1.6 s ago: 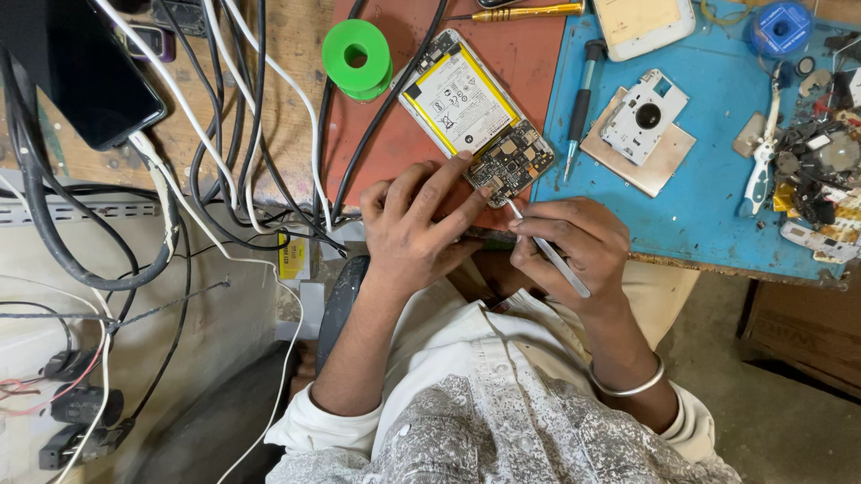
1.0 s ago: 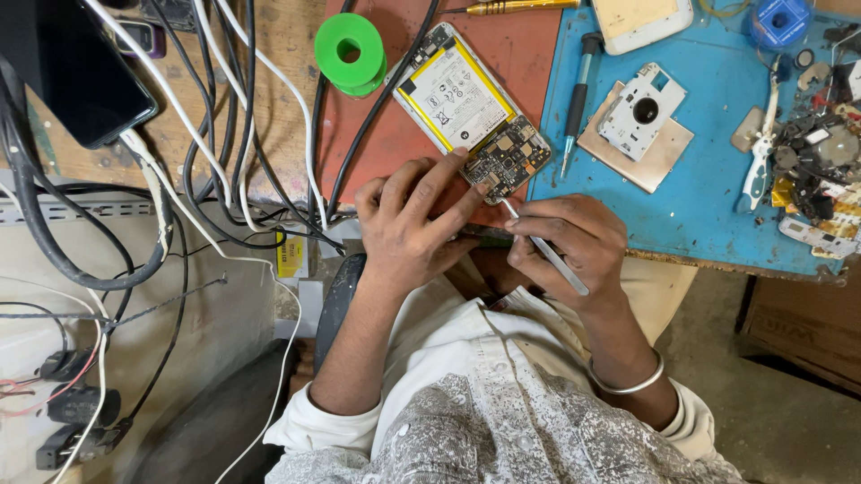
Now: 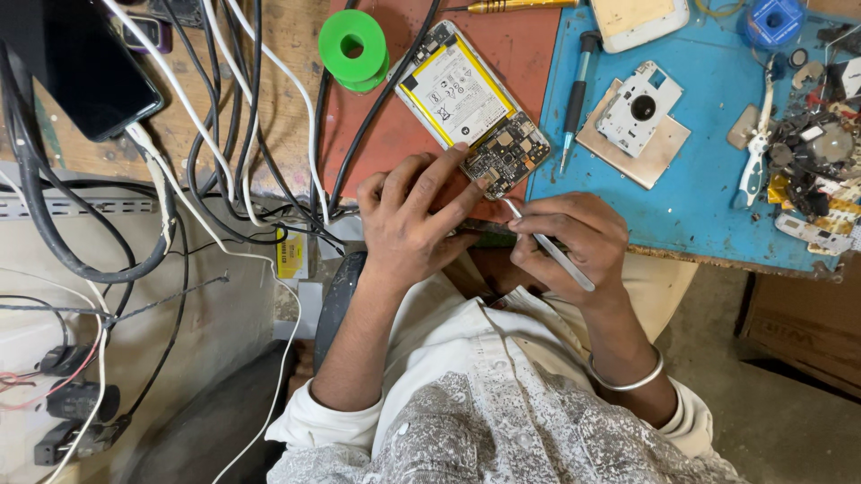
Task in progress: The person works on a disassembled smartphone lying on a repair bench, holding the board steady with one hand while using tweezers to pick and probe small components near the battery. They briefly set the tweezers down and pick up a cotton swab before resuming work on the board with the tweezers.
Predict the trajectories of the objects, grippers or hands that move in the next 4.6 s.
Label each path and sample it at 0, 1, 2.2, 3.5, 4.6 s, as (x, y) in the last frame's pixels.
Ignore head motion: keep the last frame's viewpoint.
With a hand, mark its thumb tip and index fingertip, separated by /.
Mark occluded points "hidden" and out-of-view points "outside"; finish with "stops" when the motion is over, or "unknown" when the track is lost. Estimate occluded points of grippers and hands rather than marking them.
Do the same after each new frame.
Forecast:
metal curved tweezers: (550, 247) (577, 221) (750, 216) (561, 200) (556, 246)
left hand: (471, 233)/(485, 180) (464, 227)/(480, 176) (465, 212)/(473, 175) (497, 228)/(459, 166) (453, 231)/(433, 192)
right hand: (516, 236)/(520, 225) (553, 202)/(572, 179) (727, 221)/(749, 214) (536, 194)/(550, 168) (521, 240)/(538, 215)

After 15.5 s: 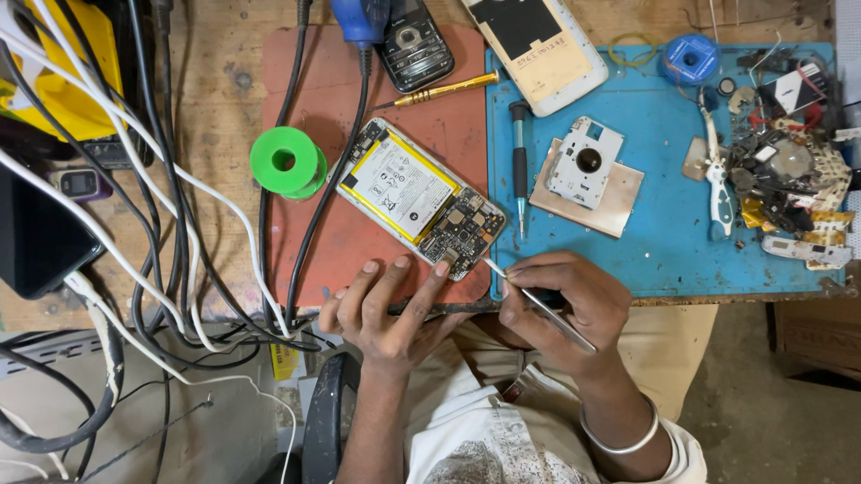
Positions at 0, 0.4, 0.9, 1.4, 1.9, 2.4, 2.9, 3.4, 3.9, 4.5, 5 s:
metal curved tweezers: (541, 307) (542, 304) (564, 306) (552, 298) (541, 304) (539, 304) (539, 310) (541, 305) (683, 196) (642, 211) (642, 211)
white and teal toothbrush: (714, 167) (714, 167) (714, 167) (714, 167) (714, 167) (714, 167) (714, 167) (714, 167) (714, 167) (816, 155) (534, 306)
right hand: (503, 292)/(521, 275) (504, 289)/(520, 273) (523, 274)/(534, 259) (516, 272)/(528, 252) (504, 276)/(513, 266) (503, 273)/(514, 265) (500, 280)/(510, 270) (500, 281)/(511, 268) (633, 212)/(669, 220) (808, 226)/(828, 189) (550, 324)/(536, 285)

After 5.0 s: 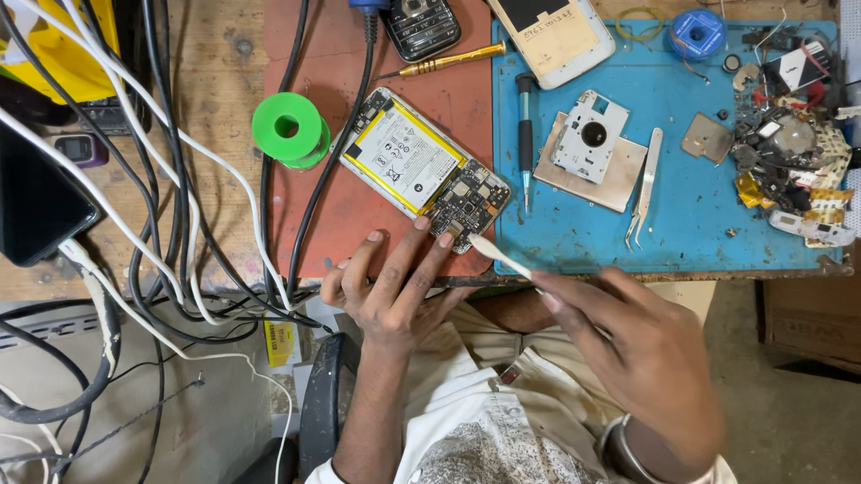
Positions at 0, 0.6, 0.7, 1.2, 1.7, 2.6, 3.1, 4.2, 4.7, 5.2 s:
metal curved tweezers: (646, 187) (646, 187) (646, 187) (646, 187) (646, 187) (646, 187) (646, 187) (551, 253) (532, 254) (527, 258)
white and teal toothbrush: (538, 278) (532, 263) (568, 284) (589, 229) (535, 204) (525, 216) (726, 157) stops
right hand: (551, 300)/(539, 261) (550, 282)/(543, 256) (570, 288)/(563, 265) (601, 247)/(612, 230) (555, 223)/(556, 202) (539, 230)/(542, 211) (731, 205)/(757, 187) (505, 254)/(503, 238) (490, 261)/(504, 242) (481, 263)/(494, 244)

